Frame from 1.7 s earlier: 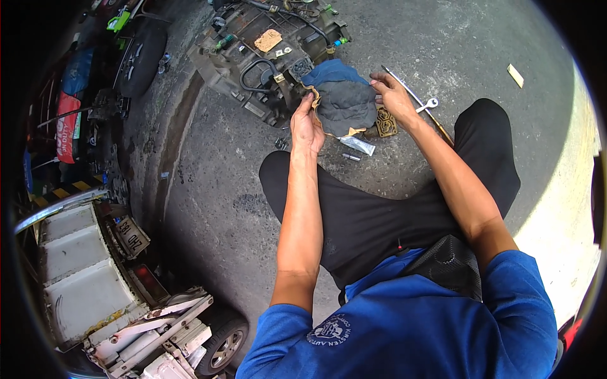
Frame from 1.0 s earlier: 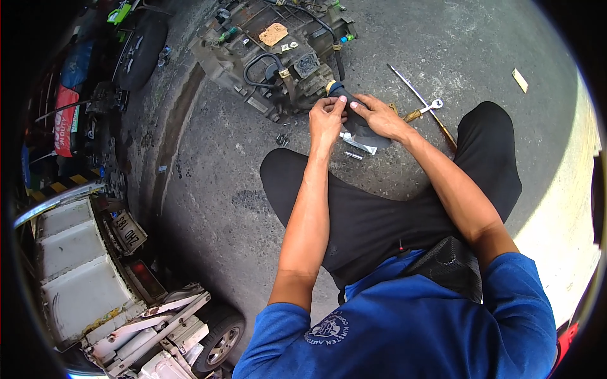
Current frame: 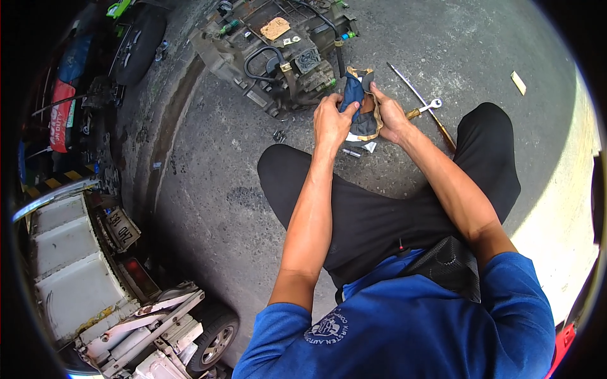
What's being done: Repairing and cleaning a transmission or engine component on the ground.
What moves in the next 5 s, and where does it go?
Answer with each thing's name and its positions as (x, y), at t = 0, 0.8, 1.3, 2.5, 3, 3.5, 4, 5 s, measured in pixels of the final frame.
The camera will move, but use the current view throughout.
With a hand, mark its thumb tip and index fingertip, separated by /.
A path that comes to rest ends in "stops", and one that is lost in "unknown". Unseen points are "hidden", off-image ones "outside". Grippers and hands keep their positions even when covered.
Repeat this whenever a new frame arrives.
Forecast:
blue and gray patchwork rag: (360, 104) (349, 113) (326, 70) (311, 72) (312, 74) (316, 81) (329, 69) (316, 74)
left hand: (354, 101)/(342, 102) (355, 114)/(344, 110) (222, 26)/(201, 28) (229, 27)/(202, 28) unknown
right hand: (374, 82)/(352, 89) (348, 95)/(342, 87) (328, 62)/(333, 49) (317, 71)/(315, 48) (318, 74)/(317, 52) (318, 78)/(318, 63) (336, 64)/(348, 57) (316, 53)/(326, 62)

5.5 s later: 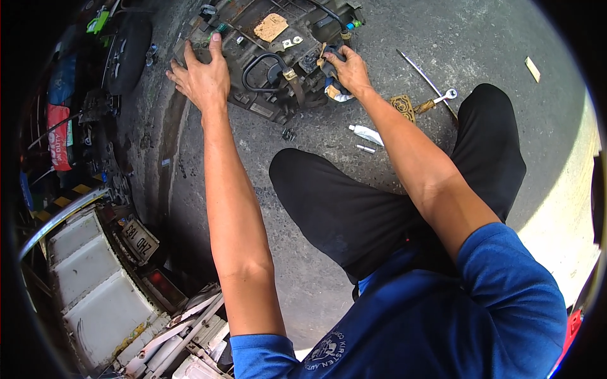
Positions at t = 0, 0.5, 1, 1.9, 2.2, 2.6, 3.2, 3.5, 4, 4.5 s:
blue and gray patchwork rag: (332, 73) (334, 78) (343, 83) (328, 76) (330, 75) (333, 80) (328, 77) (320, 75) (330, 83) (320, 85)
right hand: (323, 55)/(335, 60) (327, 62)/(341, 61) (339, 66)/(346, 66) (319, 56)/(337, 51) (320, 58)/(336, 52) (326, 63)/(343, 58) (324, 56)/(330, 63) (313, 52)/(329, 51) (315, 65)/(329, 64) (306, 61)/(319, 60)

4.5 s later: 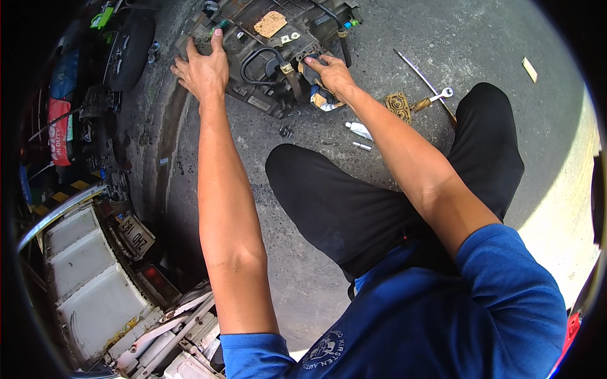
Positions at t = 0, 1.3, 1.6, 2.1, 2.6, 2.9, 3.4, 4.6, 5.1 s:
right hand: (304, 57)/(317, 57) (312, 62)/(324, 59) (307, 52)/(320, 52) (329, 53)/(337, 60) (317, 56)/(327, 60) (302, 53)/(310, 54) (305, 60)/(315, 52) (313, 44)/(312, 52) (302, 53)/(306, 61)

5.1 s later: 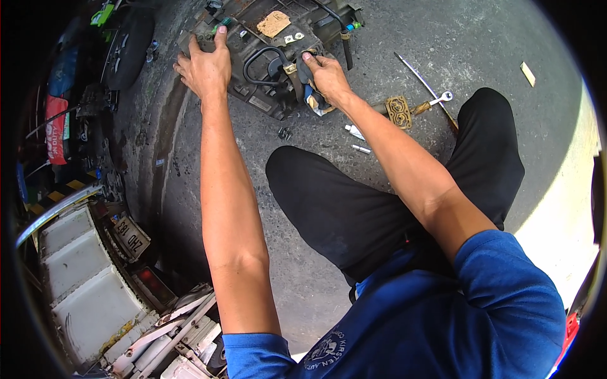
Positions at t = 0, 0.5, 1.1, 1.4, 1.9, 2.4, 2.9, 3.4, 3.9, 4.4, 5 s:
blue and gray patchwork rag: (312, 81) (310, 79) (316, 80) (314, 81) (314, 83) (327, 93) (320, 85) (326, 86) (331, 83) (325, 81) (317, 82)
right hand: (304, 54)/(307, 62) (303, 59)/(313, 65) (308, 60)/(312, 60) (303, 58)/(310, 60) (308, 66)/(317, 70) (323, 76)/(331, 80) (311, 68)/(319, 68) (321, 75)/(329, 72) (333, 64)/(341, 62) (329, 67)/(335, 56) (322, 68)/(325, 61)

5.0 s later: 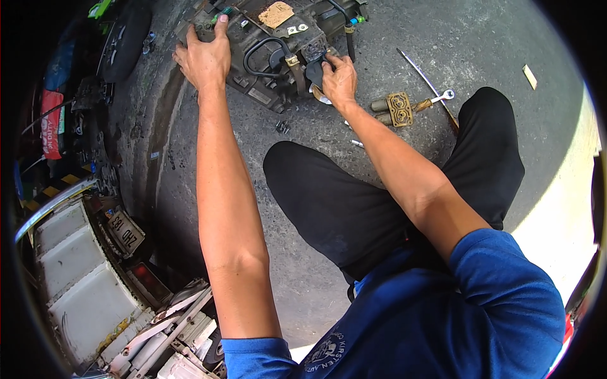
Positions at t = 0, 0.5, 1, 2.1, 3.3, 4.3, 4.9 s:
right hand: (324, 62)/(327, 54) (314, 72)/(315, 63) (331, 65)/(330, 58) (329, 61)/(331, 53) (315, 71)/(314, 64) (323, 68)/(322, 61) (316, 74)/(314, 67)

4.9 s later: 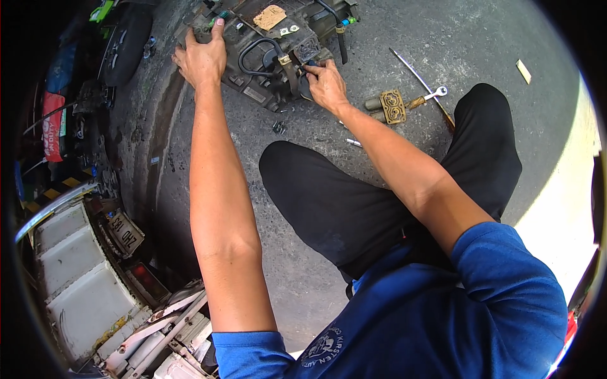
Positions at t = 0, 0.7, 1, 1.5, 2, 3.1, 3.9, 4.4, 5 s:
blue and gray patchwork rag: (308, 82) (312, 74) (316, 74) (313, 73) (309, 79) (308, 79) (330, 84) (354, 86) (391, 72)
right hand: (309, 74)/(308, 67) (320, 60)/(323, 52) (324, 60)/(328, 54) (322, 58)/(322, 54) (317, 64)/(315, 59) (307, 71)/(307, 66) (331, 72)/(343, 59) (372, 57)/(348, 63) (409, 54)/(391, 52)

